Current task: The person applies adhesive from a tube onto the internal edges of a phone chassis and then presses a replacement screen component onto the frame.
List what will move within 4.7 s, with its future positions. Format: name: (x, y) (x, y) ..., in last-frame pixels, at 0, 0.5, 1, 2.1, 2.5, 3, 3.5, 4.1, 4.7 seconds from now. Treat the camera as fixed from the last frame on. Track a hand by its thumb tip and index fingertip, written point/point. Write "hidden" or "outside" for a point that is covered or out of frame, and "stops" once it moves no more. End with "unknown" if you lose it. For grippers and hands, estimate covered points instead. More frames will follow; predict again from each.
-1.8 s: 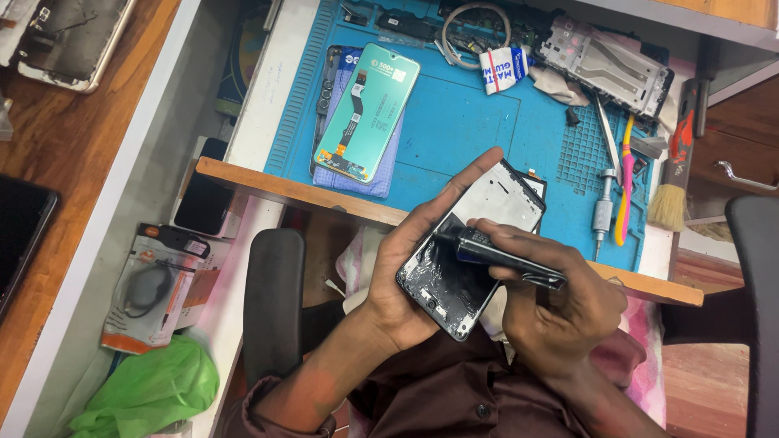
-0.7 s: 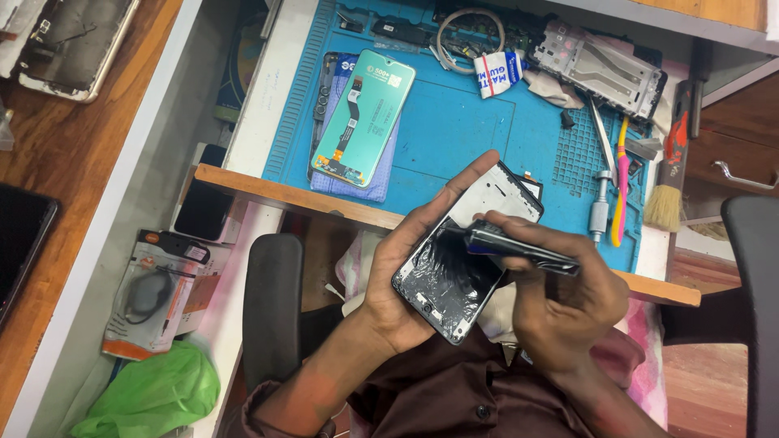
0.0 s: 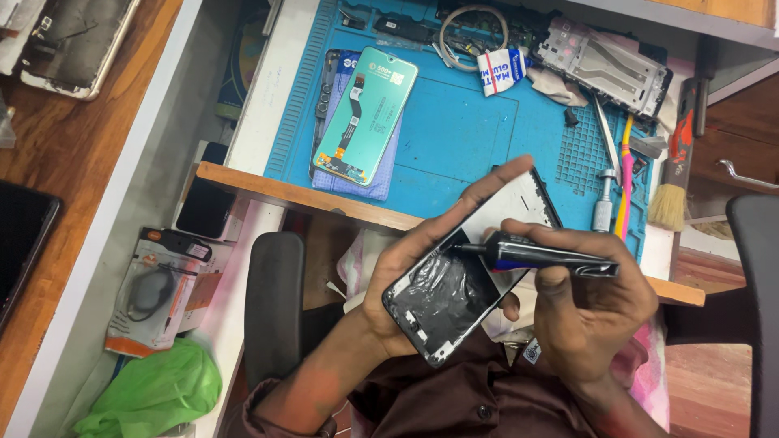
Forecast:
black adhesive tube: (543, 257) (514, 265) (508, 268) (505, 268) (508, 266) (512, 261) (514, 260) (518, 256) (521, 254)
right hand: (552, 265)/(544, 238) (518, 259)/(521, 239) (519, 264)/(512, 242) (527, 265)/(514, 242) (528, 263)/(515, 240) (529, 261)/(520, 236) (532, 265)/(521, 236) (538, 259)/(528, 231) (534, 252)/(534, 231)

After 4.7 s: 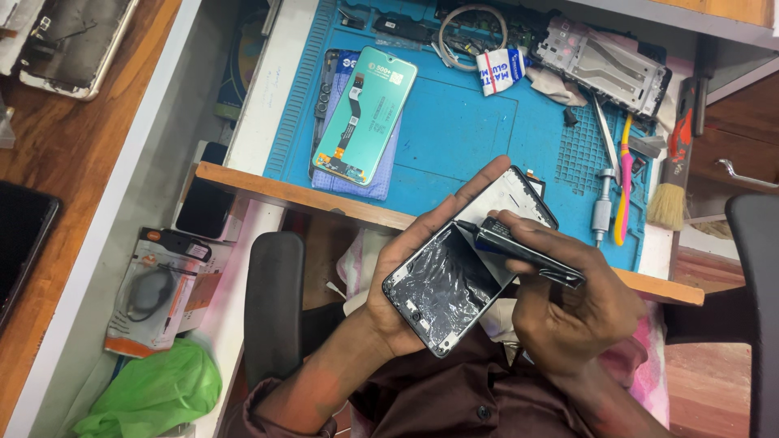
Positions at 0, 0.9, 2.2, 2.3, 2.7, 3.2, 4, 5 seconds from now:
black adhesive tube: (520, 251) (524, 245) (529, 242) (533, 238) (534, 238) (533, 237) (539, 231) (543, 232)
right hand: (533, 248)/(532, 228) (536, 245)/(534, 222) (543, 246)/(540, 220) (545, 240)/(545, 217) (543, 236)/(546, 217) (545, 235)/(544, 215) (552, 231)/(555, 210) (555, 231)/(558, 209)

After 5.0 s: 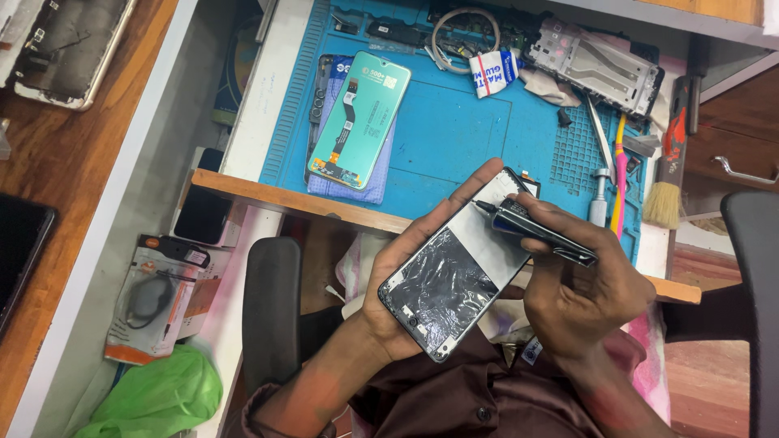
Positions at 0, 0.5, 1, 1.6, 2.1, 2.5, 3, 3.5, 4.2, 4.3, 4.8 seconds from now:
black and silver phone chassis: (465, 264) (465, 263) (466, 264) (464, 265) (458, 275) (429, 306) (437, 301) stops
black adhesive tube: (536, 232) (535, 229) (540, 228) (543, 224) (581, 196) (552, 221) (548, 259) (529, 253) (520, 256) (520, 255) (513, 258)
left hand: (442, 203)/(496, 170) (441, 201)/(495, 173) (439, 203)/(494, 176) (440, 202)/(494, 176) (449, 205)/(505, 173) (442, 204)/(513, 196) (456, 206)/(501, 205) (452, 203)/(506, 205) (455, 200)/(509, 201) (451, 204)/(505, 205) (454, 199)/(505, 208)
right hand: (547, 230)/(549, 209) (550, 230)/(550, 209) (551, 228)/(556, 206) (552, 223)/(560, 202) (601, 200)/(580, 186) (565, 227)/(553, 204) (551, 248)/(558, 228) (546, 256)/(542, 228) (544, 268)/(530, 226) (547, 271)/(530, 226) (534, 264)/(520, 230)

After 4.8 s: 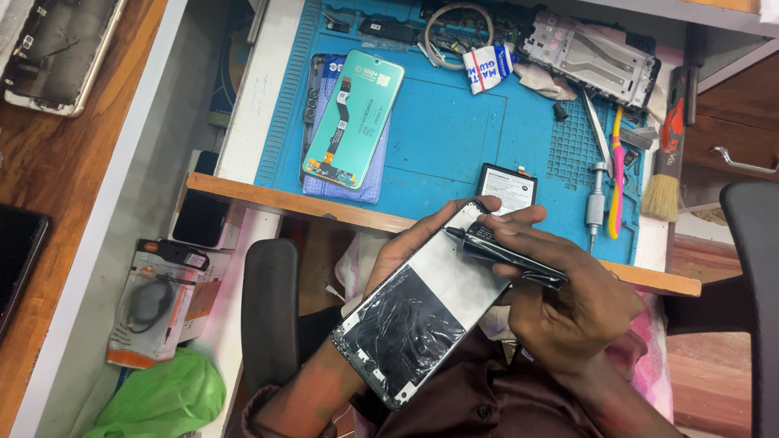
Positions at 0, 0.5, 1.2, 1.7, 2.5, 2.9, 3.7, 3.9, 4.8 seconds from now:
black adhesive tube: (506, 255) (506, 253) (508, 252) (510, 248) (513, 244) (515, 243) (516, 241) (516, 241) (523, 236)
left hand: (446, 197)/(496, 205) (440, 204)/(494, 204) (443, 201)/(495, 201) (442, 205)/(497, 202) (439, 211)/(492, 208) (440, 216)/(490, 213) (442, 210)/(479, 215) (442, 210)/(480, 212) (443, 206)/(491, 202)
right hand: (528, 261)/(512, 227) (532, 261)/(515, 224) (530, 259)/(516, 223) (532, 257)/(521, 222) (536, 253)/(525, 220) (530, 243)/(523, 217) (534, 247)/(525, 216) (530, 243)/(526, 214) (539, 241)/(533, 207)

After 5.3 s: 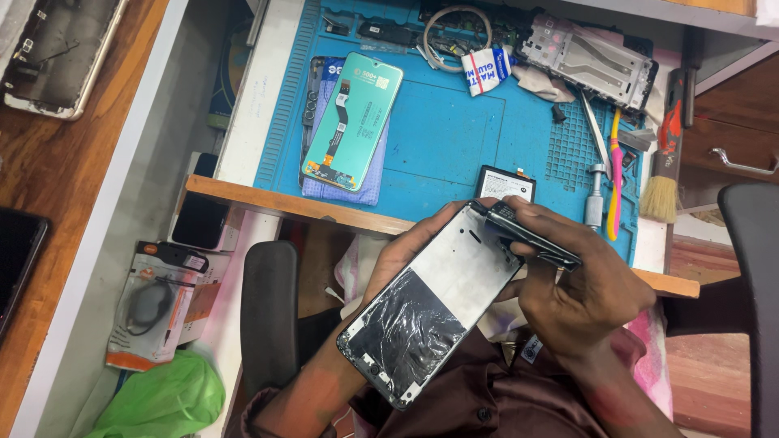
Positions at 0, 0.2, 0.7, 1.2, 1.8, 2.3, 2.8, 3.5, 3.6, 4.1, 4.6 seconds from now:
black and silver phone chassis: (433, 301) (434, 300) (435, 300) (433, 300) (434, 300) (434, 300) (433, 301) (432, 298) (435, 293) (408, 283) (416, 265)
black adhesive tube: (526, 235) (527, 233) (528, 230) (531, 231) (532, 231) (530, 232) (531, 232) (560, 237) (581, 227) (476, 252) (500, 250)
left hand: (448, 206)/(496, 206) (446, 209)/(491, 207) (449, 203)/(499, 205) (447, 203)/(498, 202) (449, 203)/(503, 204) (447, 201)/(492, 201) (447, 201)/(497, 201) (432, 203)/(475, 192) (420, 193)/(459, 174) (328, 256)/(322, 202) (303, 227)/(358, 172)
right hand: (541, 239)/(534, 208) (542, 240)/(535, 209) (540, 233)/(541, 203) (545, 237)/(544, 205) (545, 238)/(542, 206) (545, 236)/(543, 207) (546, 234)/(542, 207) (557, 235)/(567, 221) (582, 236)/(580, 217) (503, 256)/(469, 239) (510, 268)/(513, 229)

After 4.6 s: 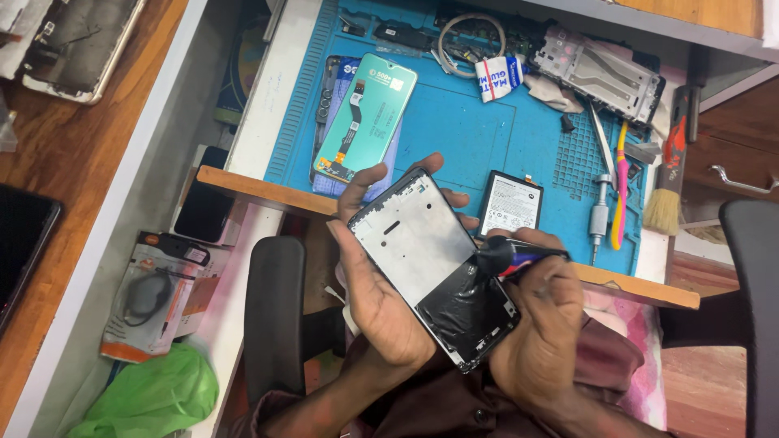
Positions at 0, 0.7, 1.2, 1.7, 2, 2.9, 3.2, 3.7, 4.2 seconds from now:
black and silver phone chassis: (436, 268) (460, 273) (465, 280) (465, 284) (466, 283) (469, 283) stops
black adhesive tube: (514, 257) (520, 258) (519, 262) (518, 265) (518, 267) (523, 259) (523, 260) (527, 265) (531, 256)
left hand: (325, 225)/(382, 172) (366, 239)/(456, 188) (379, 242)/(467, 191) (383, 240)/(466, 194) (384, 240)/(468, 197) (389, 245)/(467, 201) (390, 245)/(468, 202) stops
right hand: (524, 275)/(527, 237) (517, 260)/(525, 232) (511, 253)/(530, 233) (506, 255)/(531, 236) (507, 254)/(529, 238) (522, 248)/(536, 234) (519, 245)/(537, 232) (526, 248)/(539, 239) (528, 245)/(544, 232)

